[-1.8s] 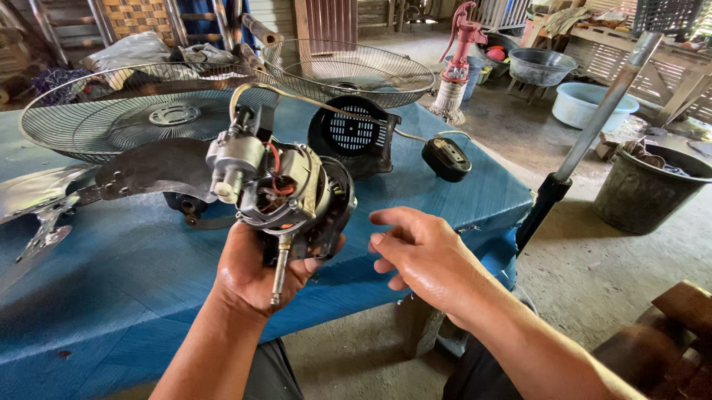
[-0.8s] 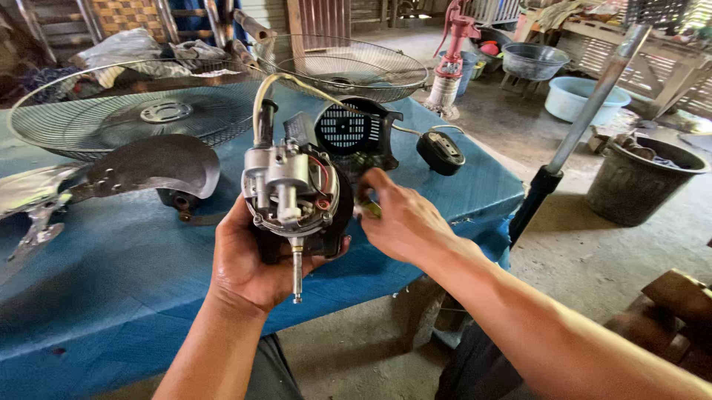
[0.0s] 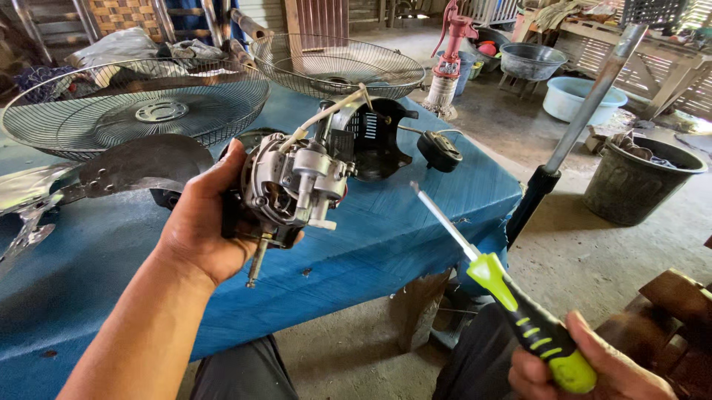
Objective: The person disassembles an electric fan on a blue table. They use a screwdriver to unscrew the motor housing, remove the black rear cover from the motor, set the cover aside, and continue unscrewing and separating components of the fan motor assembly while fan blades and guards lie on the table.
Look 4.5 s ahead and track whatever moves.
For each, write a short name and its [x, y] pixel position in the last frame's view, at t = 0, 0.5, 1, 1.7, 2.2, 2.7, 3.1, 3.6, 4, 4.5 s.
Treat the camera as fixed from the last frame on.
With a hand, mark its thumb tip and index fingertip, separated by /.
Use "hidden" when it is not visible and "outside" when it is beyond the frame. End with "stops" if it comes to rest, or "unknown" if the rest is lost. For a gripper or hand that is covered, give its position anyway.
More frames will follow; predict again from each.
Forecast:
metal fan motor assembly: [287, 187] [289, 186] [296, 198] [285, 199] [292, 202] [304, 200] stops
green and black screwdriver: [501, 289] [522, 300] [491, 212] [457, 127] [418, 128] [434, 151] [436, 126] [407, 72] [364, 106] [414, 115]
black vented rear motor cover: [369, 136] [369, 136] [369, 136] [369, 136] [369, 136] [369, 136] [355, 128] [356, 126] [348, 118] [360, 125]
small black wired switch box: [439, 150] [439, 150] [439, 150] [439, 150] [393, 122] [346, 129] stops
left hand: [233, 142]/[272, 151] [234, 139]/[260, 151] [243, 145]/[278, 154] [238, 153]/[274, 164] [258, 154]/[281, 155] [269, 149]/[295, 157] stops
right hand: [574, 314]/[542, 371] [518, 315]/[481, 325] [460, 231]/[449, 232] [437, 134]/[440, 143] [400, 133]/[399, 140] [414, 154]/[410, 165] [405, 137]/[403, 137] [373, 86]/[379, 81] [340, 130]/[346, 126] [394, 124]/[398, 132]

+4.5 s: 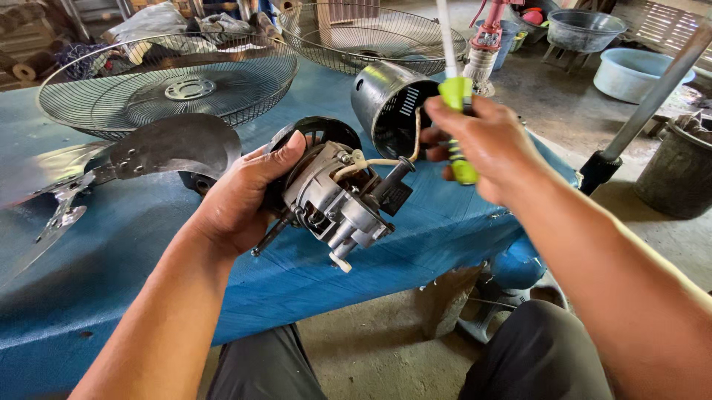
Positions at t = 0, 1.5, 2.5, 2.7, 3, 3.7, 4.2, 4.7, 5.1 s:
metal fan motor assembly: [332, 192] [329, 200] [347, 214] [346, 212] [347, 216] [347, 215] [353, 213] [353, 214] [347, 211]
green and black screwdriver: [455, 98] [354, 80] [482, 137] [504, 219] [494, 263] [458, 226] [468, 229] [478, 229] [456, 227]
black vented rear motor cover: [395, 109] [295, 103] [306, 110] stops
left hand: [296, 135]/[326, 145] [302, 150]/[324, 148] [333, 168]/[344, 158] [331, 164]/[342, 156] [333, 171]/[340, 160] [310, 153]/[342, 157] [326, 140]/[344, 158] [321, 146]/[343, 160] [312, 149]/[341, 162]
right hand: [432, 108]/[435, 117] [343, 102]/[335, 91] [455, 148]/[457, 156] [477, 224]/[477, 238] [467, 268]/[469, 291] [421, 225]/[424, 234] [440, 220]/[431, 232] [456, 216]/[442, 225] [442, 231]/[424, 228]

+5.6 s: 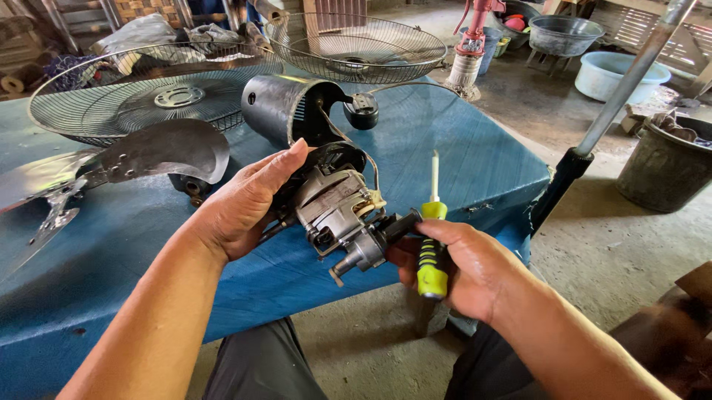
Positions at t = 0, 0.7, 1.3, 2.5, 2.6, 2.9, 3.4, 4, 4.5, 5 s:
metal fan motor assembly: [335, 207] [337, 208] [341, 202] [328, 184] [325, 185] [321, 186] [323, 184] [328, 173] [330, 170] [326, 151]
green and black screwdriver: [434, 222] [423, 227] [440, 228] [406, 230] [406, 232] [412, 240] [484, 234] [474, 237] [426, 246] [454, 290]
left hand: [297, 144]/[327, 156] [299, 145]/[327, 158] [304, 134]/[325, 158] [300, 103]/[327, 145] [307, 110]/[330, 153] [298, 119]/[316, 154] [290, 122]/[308, 155] [292, 113]/[308, 156] [289, 114]/[310, 161] [268, 130]/[313, 154]
right hand: [420, 225]/[404, 228] [405, 226]/[392, 233] [419, 224]/[411, 226] [382, 219]/[363, 232] [377, 220]/[360, 234] [393, 225]/[385, 242] [478, 259]/[486, 257] [507, 291]/[505, 224] [443, 299]/[441, 249] [480, 345]/[470, 281]

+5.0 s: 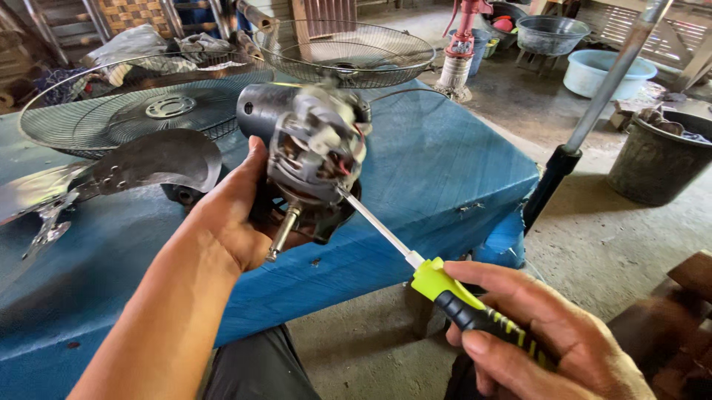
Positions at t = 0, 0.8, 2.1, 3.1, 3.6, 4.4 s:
metal fan motor assembly: [315, 156] [286, 166] [278, 172] [272, 177] [276, 182] [271, 168]
green and black screwdriver: [445, 287] [438, 289] [419, 292] [503, 124] [460, 79] [397, 236]
left hand: [256, 137]/[302, 159] [270, 178]/[311, 188] [270, 184]/[309, 191] [265, 183]/[305, 186] [262, 185]/[307, 187] [260, 184]/[297, 192]
right hand: [472, 339]/[461, 277] [473, 344]/[459, 279] [477, 357]/[448, 281] [588, 152]/[577, 115] [540, 127]/[522, 106] [438, 293]/[439, 235]

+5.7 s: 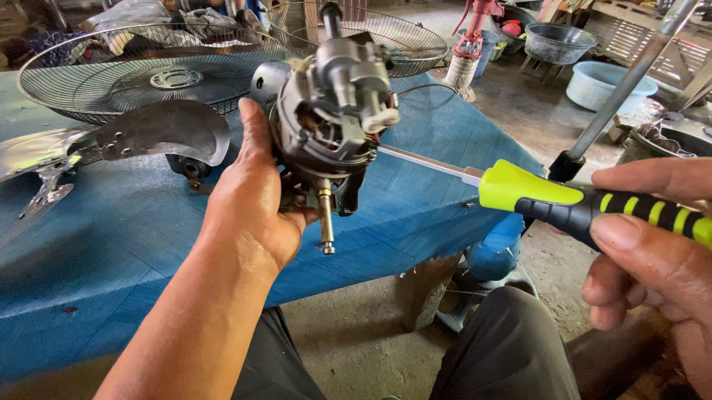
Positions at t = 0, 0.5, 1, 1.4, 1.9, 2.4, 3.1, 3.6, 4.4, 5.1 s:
metal fan motor assembly: [330, 120] [341, 128] [336, 133] [344, 135] [362, 145] [347, 147] [336, 166] [315, 167] [310, 160] [309, 159]
green and black screwdriver: [532, 193] [535, 201] [550, 188] [554, 181] [527, 177] [488, 188] [479, 225] [482, 243] [451, 253] [449, 249]
left hand: [244, 100]/[293, 119] [271, 92]/[306, 121] [267, 122]/[303, 127] [273, 126]/[305, 132] [300, 127]/[312, 142] [286, 127]/[280, 139] [264, 161]/[278, 130] [238, 163]/[253, 131] [242, 154]/[255, 134] [242, 159]/[257, 149]
right hand: [614, 222]/[620, 191] [613, 228]/[621, 197] [646, 220]/[651, 186] [646, 203]/[640, 172] [603, 167]/[562, 163] [537, 191]/[520, 188] [522, 245]/[500, 223] [521, 242]/[492, 237] [488, 281]/[471, 258] [485, 275]/[474, 252]

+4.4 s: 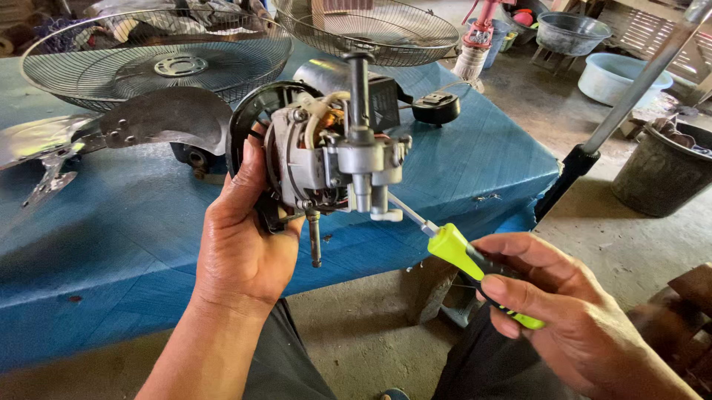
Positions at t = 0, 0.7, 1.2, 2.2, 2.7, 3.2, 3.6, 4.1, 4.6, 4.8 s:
metal fan motor assembly: [316, 153] [315, 153] [306, 159] [341, 179] [341, 178] [337, 177] [334, 179] [335, 176] stops
green and black screwdriver: [459, 252] [458, 248] [517, 273] [468, 149] [469, 146] [472, 142] [465, 142] [466, 136] stops
left hand: [245, 147]/[259, 125] [245, 152]/[261, 141] [236, 154]/[246, 132] [279, 178]/[291, 170] [282, 186]/[296, 169] [276, 171]/[288, 166] [279, 177]/[288, 169] stops
right hand: [497, 282]/[479, 257] [495, 275]/[483, 251] [532, 286]/[514, 269] [393, 215]/[421, 187] [393, 214]/[426, 186] [399, 209]/[428, 182] [394, 212]/[426, 186] [395, 208]/[424, 181] [397, 202]/[425, 173] [397, 201]/[428, 176]

